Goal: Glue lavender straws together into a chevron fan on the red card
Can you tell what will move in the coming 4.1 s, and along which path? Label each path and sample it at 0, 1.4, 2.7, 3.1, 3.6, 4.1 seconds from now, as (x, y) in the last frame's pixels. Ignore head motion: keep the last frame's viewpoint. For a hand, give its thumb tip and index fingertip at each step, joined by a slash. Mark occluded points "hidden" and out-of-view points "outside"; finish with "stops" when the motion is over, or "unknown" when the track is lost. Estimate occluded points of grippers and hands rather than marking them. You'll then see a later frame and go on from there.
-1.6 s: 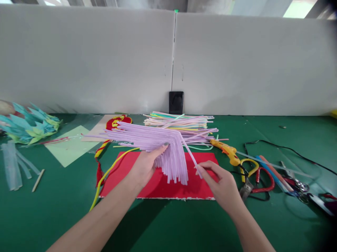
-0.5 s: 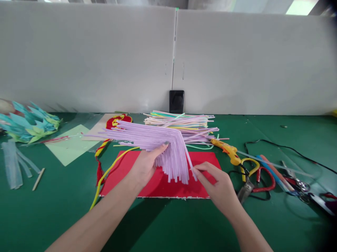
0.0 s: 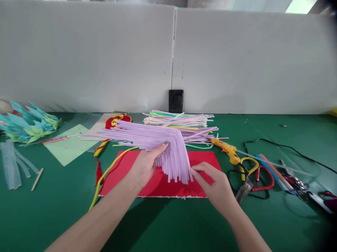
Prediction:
lavender straw chevron fan: (162, 140) (163, 140) (163, 139) (169, 145) (173, 147) (178, 155)
left hand: (169, 143)/(165, 133) (169, 144)/(166, 135) (168, 143)/(167, 138) (176, 150)/(174, 141) (179, 153)/(177, 142) (186, 163)/(186, 157)
right hand: (193, 172)/(191, 175) (192, 172)/(189, 175) (193, 173)/(188, 166) (199, 167)/(195, 162) (199, 166)/(198, 168) (204, 162)/(200, 159)

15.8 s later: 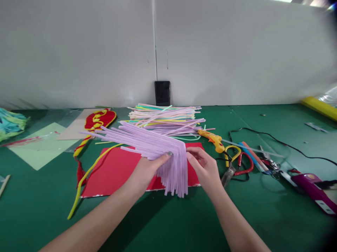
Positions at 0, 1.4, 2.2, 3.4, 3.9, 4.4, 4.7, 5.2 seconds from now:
lavender straw chevron fan: (163, 147) (160, 146) (157, 143) (144, 138) (159, 161) (160, 174) stops
left hand: (171, 152)/(168, 141) (170, 151)/(167, 142) (165, 148)/(161, 139) (153, 139)/(148, 134) (164, 156)/(163, 151) (135, 164)/(131, 150) (141, 171)/(138, 155) (142, 170)/(139, 155)
right hand: (187, 154)/(185, 153) (185, 157)/(183, 156) (182, 160)/(180, 161) (178, 162)/(178, 164) (185, 155)/(182, 148) (183, 158)/(185, 147) (185, 160)/(187, 149) (185, 161)/(187, 149)

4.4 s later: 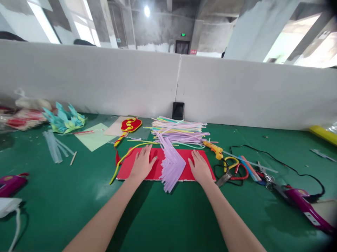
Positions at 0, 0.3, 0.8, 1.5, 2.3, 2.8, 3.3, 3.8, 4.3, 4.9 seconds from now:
single lavender straw: hidden hidden hidden hidden hidden hidden (179, 125) (177, 125) (181, 120) (187, 123)
left hand: (155, 156)/(152, 146) (158, 162)/(156, 151) (158, 161)/(157, 151) (158, 161)/(157, 152) (158, 162)/(157, 153) (158, 162)/(157, 153) (158, 162)/(157, 153) (158, 162)/(157, 153) (157, 159)/(157, 151) (170, 178)/(175, 166)
right hand: (189, 159)/(191, 152) (191, 161)/(193, 153) (191, 161)/(193, 153) (193, 158)/(191, 155) (181, 138)/(180, 138) (182, 134)/(181, 134) (191, 127)/(188, 125) (191, 123)/(190, 122) (194, 114)/(194, 119) (199, 114)/(200, 119)

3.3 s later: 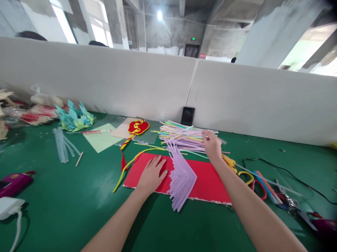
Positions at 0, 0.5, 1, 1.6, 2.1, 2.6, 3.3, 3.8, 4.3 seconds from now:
lavender straw chevron fan: (182, 175) (182, 175) (182, 175) (185, 175) (184, 175) (184, 177) (188, 161) (189, 164) (187, 165)
single lavender straw: (191, 132) (188, 131) (194, 127) (199, 131) (196, 147) (194, 158) (208, 166) (206, 169) (207, 163)
left hand: (166, 170)/(165, 160) (166, 170)/(166, 160) (166, 168)/(166, 158) (179, 191)/(185, 177) (179, 191)/(185, 178) (177, 183)/(182, 171) (166, 171)/(167, 162) (168, 169)/(165, 159) (161, 166)/(163, 163)
right hand: (204, 135)/(200, 132) (205, 131)/(202, 129) (209, 122)/(207, 127) (214, 122)/(214, 127) (189, 145)/(190, 151) (180, 160)/(189, 161) (200, 154)/(206, 163) (201, 161)/(201, 169) (203, 165)/(195, 165)

